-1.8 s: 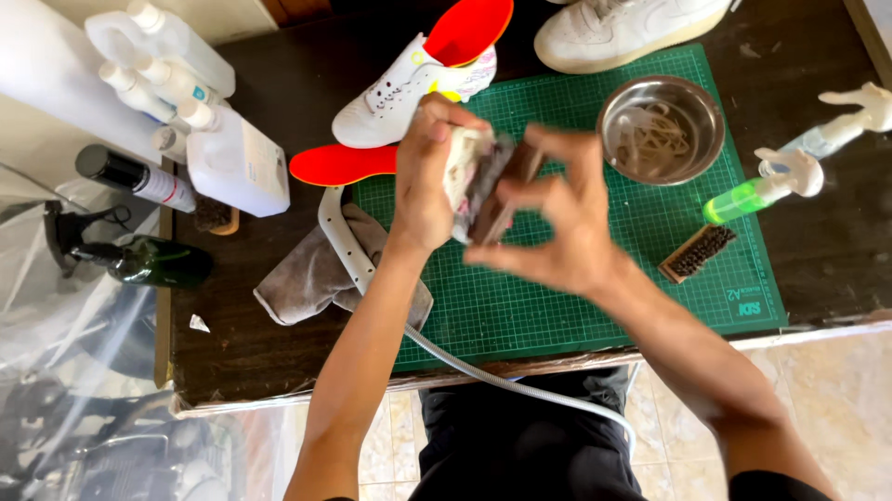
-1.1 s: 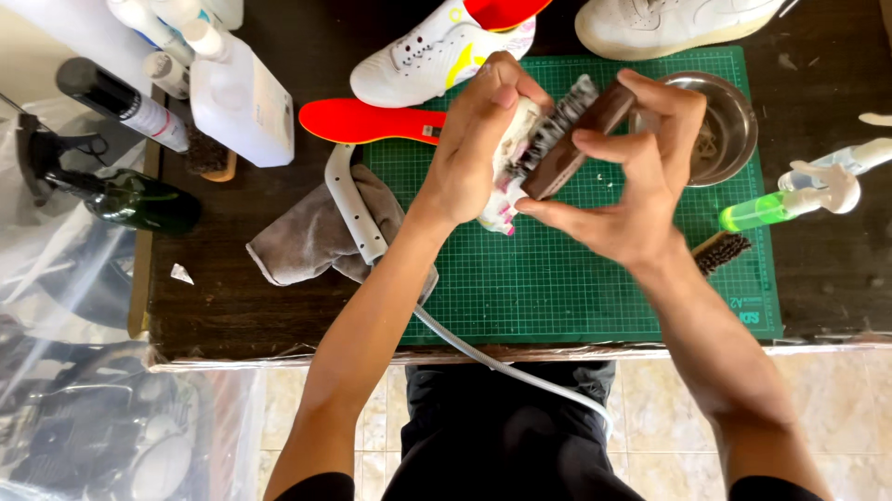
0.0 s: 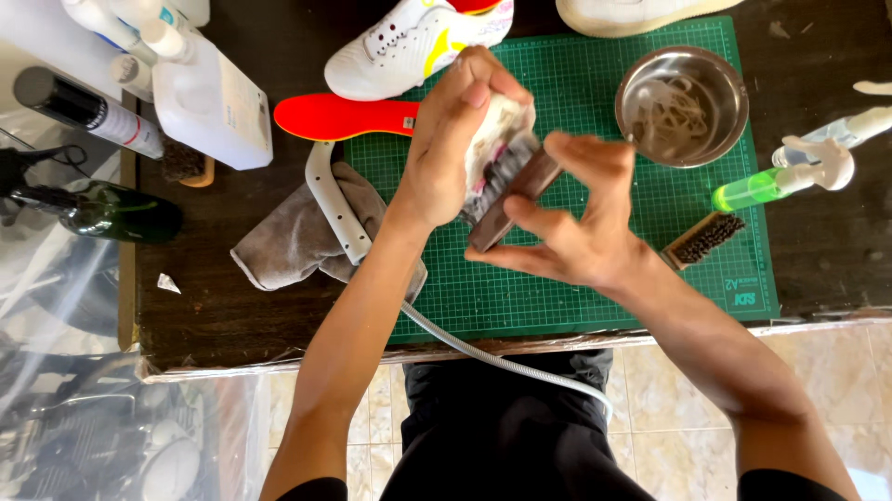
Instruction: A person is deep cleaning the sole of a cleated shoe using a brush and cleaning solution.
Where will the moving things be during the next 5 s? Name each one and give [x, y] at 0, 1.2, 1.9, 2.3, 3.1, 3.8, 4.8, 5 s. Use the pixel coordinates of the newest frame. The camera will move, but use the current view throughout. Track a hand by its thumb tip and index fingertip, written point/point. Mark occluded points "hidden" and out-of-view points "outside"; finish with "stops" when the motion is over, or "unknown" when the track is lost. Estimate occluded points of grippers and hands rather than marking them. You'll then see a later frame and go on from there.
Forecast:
white cleat with pink studs: [495, 142] [464, 149] [463, 158] [464, 168] [480, 167] [490, 163] [482, 189] [517, 200]
dark wooden scrub brush: [511, 191] [497, 194] [494, 204] [525, 162] [507, 212] [537, 175] [564, 198] [529, 248]
left hand: [478, 84]/[511, 99] [431, 86]/[464, 89] [429, 108]/[458, 110] [427, 125]/[460, 123] [450, 123]/[478, 123] [472, 115]/[493, 118] [387, 211]/[402, 181] [454, 251]/[452, 215]
right hand: [472, 228]/[528, 169] [466, 251]/[504, 183] [469, 253]/[514, 186] [485, 230]/[534, 176] [487, 254]/[535, 188] [511, 218]/[568, 166] [553, 238]/[574, 191] [509, 289]/[544, 224]

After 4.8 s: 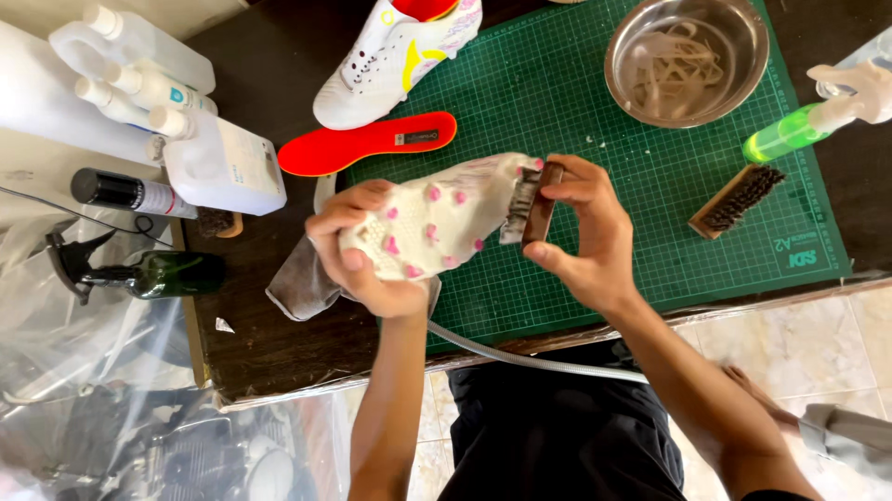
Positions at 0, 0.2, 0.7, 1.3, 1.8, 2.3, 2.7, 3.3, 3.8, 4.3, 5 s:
white cleat with pink studs: [439, 217] [473, 222] [462, 214] [445, 220] [443, 225] [434, 207] [428, 213] [432, 216] [433, 216] [432, 222] [429, 231]
dark wooden scrub brush: [532, 205] [506, 261] [501, 239] [512, 202] [507, 222] [492, 237] [491, 234] [490, 233] [506, 197] [480, 252] [483, 263]
left hand: [344, 260]/[361, 225] [411, 289]/[414, 248] [407, 292]/[411, 253] [395, 283]/[416, 250] [411, 301]/[429, 258] [391, 273]/[415, 245] [395, 271]/[426, 239] [401, 261]/[445, 233] [381, 255]/[433, 221] [391, 247]/[451, 219] [385, 236]/[437, 207]
right hand: [525, 249]/[545, 194] [491, 307]/[520, 232] [488, 271]/[522, 220] [497, 227]/[525, 201] [507, 229]/[534, 206] [489, 296]/[508, 212] [484, 280]/[502, 211] [473, 308]/[493, 236] [473, 288]/[517, 221] [471, 302]/[482, 228] [469, 313]/[496, 247]

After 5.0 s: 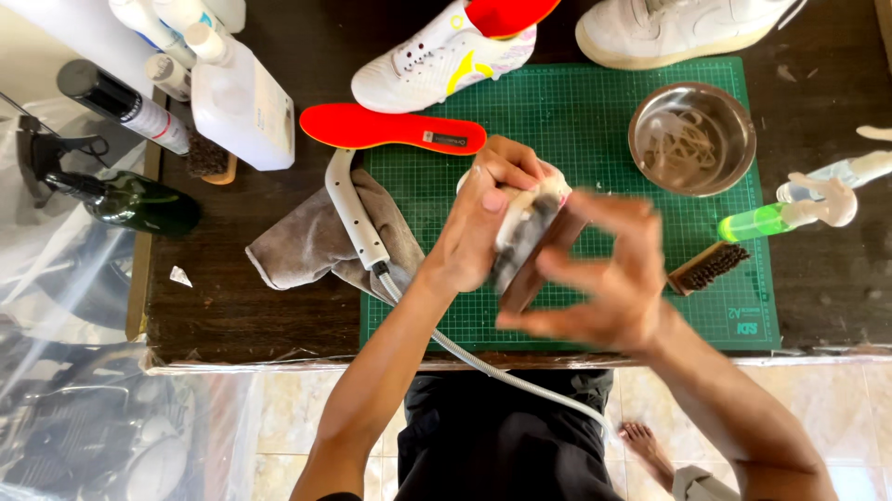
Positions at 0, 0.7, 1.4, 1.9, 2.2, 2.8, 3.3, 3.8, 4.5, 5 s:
white cleat with pink studs: [521, 206] [535, 208] [542, 210] [543, 212] [546, 206] [557, 201] [550, 190] [547, 179] [538, 191] [540, 192]
dark wooden scrub brush: [537, 255] [567, 231] [588, 222] [591, 222] [559, 252] [537, 272] [542, 249] [536, 244] [600, 177] [592, 193]
left hand: [487, 198]/[526, 188] [518, 188]/[554, 190] [526, 192]/[561, 195] [533, 191]/[563, 197] [530, 183]/[558, 192] [533, 183]/[561, 191] [525, 163]/[557, 174] [523, 145]/[547, 158] [526, 150]/[559, 165] [534, 155]/[566, 167]
right hand: [505, 301]/[559, 240] [529, 289]/[597, 226] [533, 294]/[600, 231] [529, 288]/[605, 232] [505, 299]/[579, 246] [509, 311]/[555, 267] [505, 298]/[569, 237] [501, 280]/[562, 231] [521, 253]/[591, 214] [525, 248]/[599, 197]

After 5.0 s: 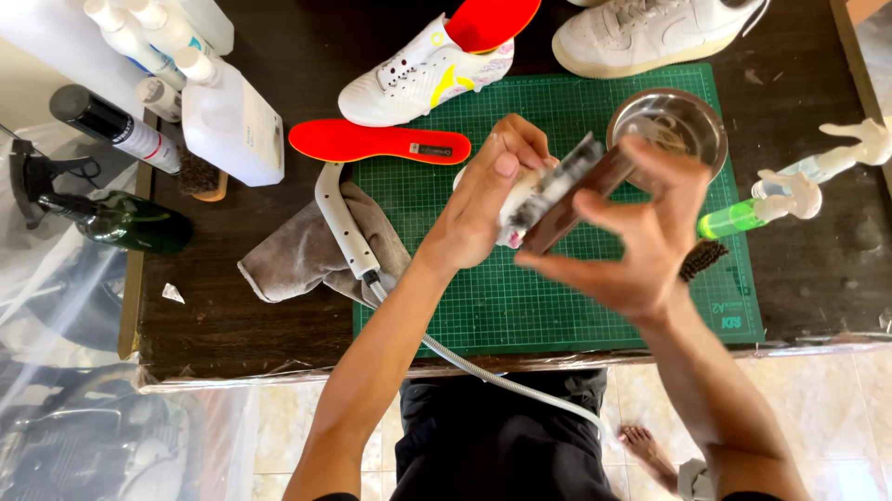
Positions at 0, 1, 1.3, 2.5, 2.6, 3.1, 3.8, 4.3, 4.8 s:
white cleat with pink studs: [519, 195] [520, 202] [517, 203] [526, 187] [528, 187] [520, 194] [547, 212] [539, 208] [529, 203]
dark wooden scrub brush: [569, 195] [573, 194] [572, 193] [613, 211] [604, 217] [563, 193] [591, 242] [601, 213] [598, 215]
left hand: [510, 160]/[543, 171] [504, 170]/[536, 182] [503, 174]/[536, 183] [468, 162]/[494, 164] [467, 162]/[496, 168] [485, 180]/[505, 186] [527, 189]/[569, 202] [517, 183]/[559, 199] [503, 175]/[557, 200]
right hand: [509, 251]/[573, 198] [505, 273]/[546, 226] [512, 250]/[581, 189] [570, 270]/[635, 207] [565, 273]/[622, 212] [509, 276]/[562, 208] [536, 324]/[594, 243] [536, 301]/[586, 225] [539, 297]/[591, 224]

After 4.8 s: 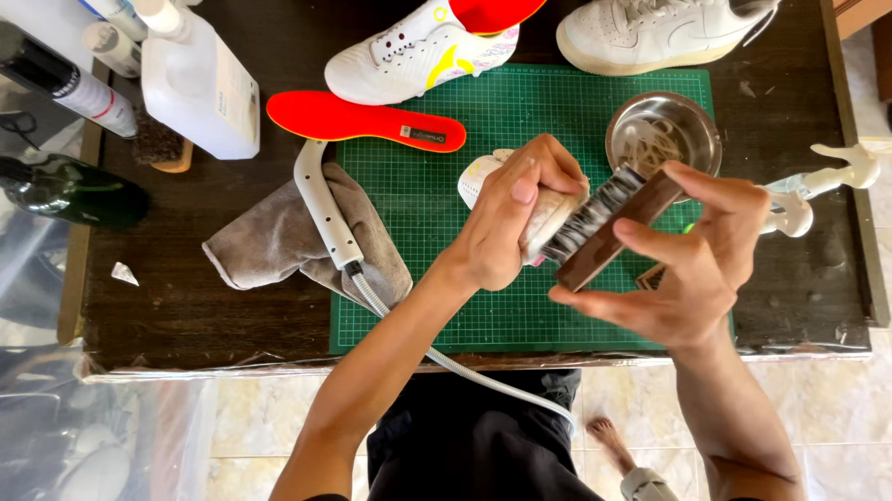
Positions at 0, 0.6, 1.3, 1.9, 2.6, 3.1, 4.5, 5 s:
dark wooden scrub brush: [609, 227] [614, 230] [602, 227] [578, 281] [587, 263] [600, 234] [573, 272] [587, 278]
left hand: [522, 180]/[570, 208] [512, 182]/[559, 202] [522, 203]/[570, 209] [529, 213]/[566, 215] [531, 209]/[569, 215] [530, 209]/[570, 216] [531, 205]/[564, 210] [535, 194]/[566, 190]
right hand: [538, 306]/[603, 236] [578, 291]/[655, 214] [562, 311]/[628, 236] [548, 343]/[609, 257] [567, 301]/[627, 229] [575, 293]/[636, 216] [534, 338]/[592, 262] [561, 334]/[622, 256]

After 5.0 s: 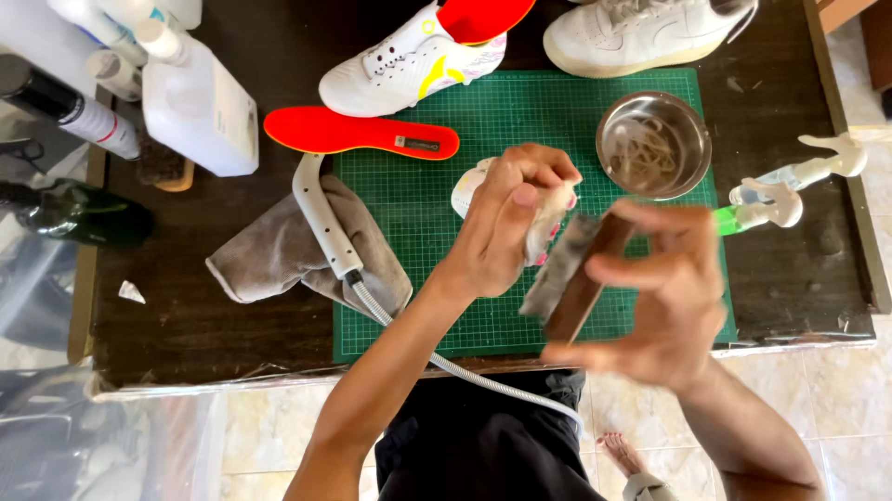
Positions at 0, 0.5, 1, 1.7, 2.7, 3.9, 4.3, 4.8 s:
white cleat with pink studs: [544, 213] [560, 218] [562, 217] [558, 218] [552, 218] [543, 208] [533, 215] [512, 219]
dark wooden scrub brush: [576, 276] [567, 289] [560, 296] [593, 247] [567, 273] [582, 232] [547, 256] [526, 267]
left hand: [519, 197]/[551, 192] [537, 202]/[565, 202] [534, 199]/[565, 197] [539, 196]/[567, 198] [524, 202]/[558, 202] [522, 187]/[539, 188] [508, 202]/[542, 197] [452, 221]/[504, 220]
right hand: [554, 332]/[608, 253] [546, 335]/[596, 261] [537, 350]/[582, 276] [548, 318]/[608, 247] [541, 335]/[589, 252] [549, 290]/[597, 228] [515, 323]/[556, 257] [498, 316]/[544, 252]

